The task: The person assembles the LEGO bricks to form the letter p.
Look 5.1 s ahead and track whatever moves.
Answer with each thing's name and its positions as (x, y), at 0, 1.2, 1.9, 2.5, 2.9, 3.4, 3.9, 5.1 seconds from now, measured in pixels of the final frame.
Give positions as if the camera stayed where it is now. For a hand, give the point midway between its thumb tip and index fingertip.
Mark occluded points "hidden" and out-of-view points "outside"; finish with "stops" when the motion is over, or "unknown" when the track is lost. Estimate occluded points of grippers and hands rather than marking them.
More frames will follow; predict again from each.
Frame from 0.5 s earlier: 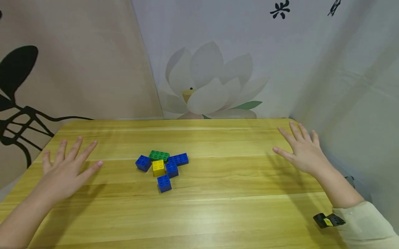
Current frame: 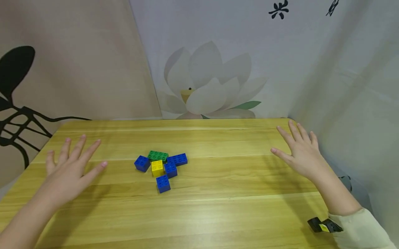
left hand: (99, 151) (123, 162) (142, 174) (150, 180) (153, 181) (156, 181) (157, 183) (160, 182)
right hand: (271, 138) (241, 145) (207, 153) (188, 158) (178, 163) (171, 165) (169, 166) (175, 166)

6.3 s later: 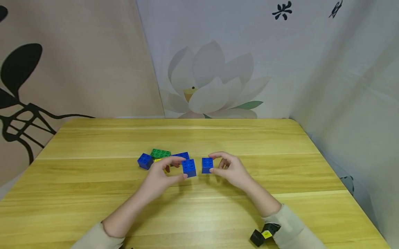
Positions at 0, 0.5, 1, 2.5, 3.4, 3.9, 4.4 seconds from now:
blue square brick: (189, 168) (195, 166) (205, 164) (222, 165) stops
blue square brick: (208, 165) (215, 168) (219, 172) (221, 177) stops
left hand: (183, 167) (190, 165) (199, 163) (217, 164) (219, 165) stops
right hand: (206, 163) (213, 166) (218, 170) (221, 171) stops

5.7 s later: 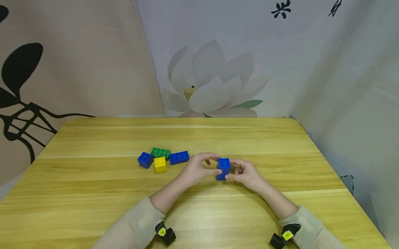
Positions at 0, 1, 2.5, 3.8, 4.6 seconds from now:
long blue brick: (179, 158) (179, 158) (181, 157) (184, 153) (193, 151)
left hand: (217, 163) (194, 161) (180, 155) (183, 152) (192, 151)

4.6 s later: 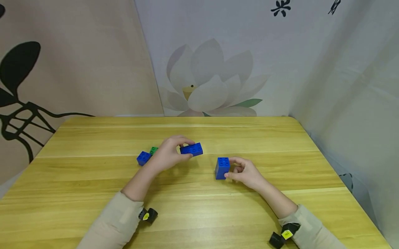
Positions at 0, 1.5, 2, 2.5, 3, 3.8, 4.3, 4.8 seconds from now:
long blue brick: (192, 150) (217, 160) (228, 159) (230, 159) stops
left hand: (191, 150) (216, 161) (226, 159) (227, 159) (228, 159) (227, 160) (227, 160) (224, 157)

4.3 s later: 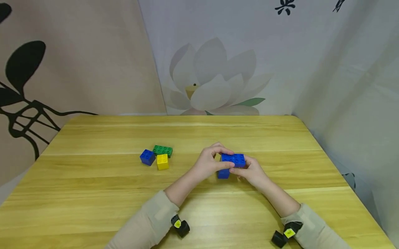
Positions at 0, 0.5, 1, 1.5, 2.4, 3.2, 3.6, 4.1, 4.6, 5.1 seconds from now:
left hand: (231, 159) (227, 156) (219, 152) (209, 154) (179, 155) (147, 148) (141, 149) (141, 153) (143, 154) (142, 156)
right hand: (225, 164) (225, 165) (225, 165) (226, 166) (231, 162) (237, 162) stops

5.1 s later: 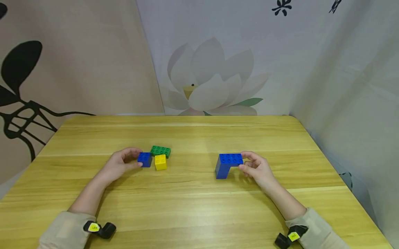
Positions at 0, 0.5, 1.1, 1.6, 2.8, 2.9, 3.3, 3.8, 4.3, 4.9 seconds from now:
blue square brick: (145, 160) (144, 155) (152, 153) (166, 155) (199, 153) (202, 153) (211, 153) (223, 151) (225, 152) (227, 152)
left hand: (139, 157) (138, 152) (146, 151) (159, 153) (193, 151) (196, 151) (206, 151) (217, 150) (220, 151) (221, 151)

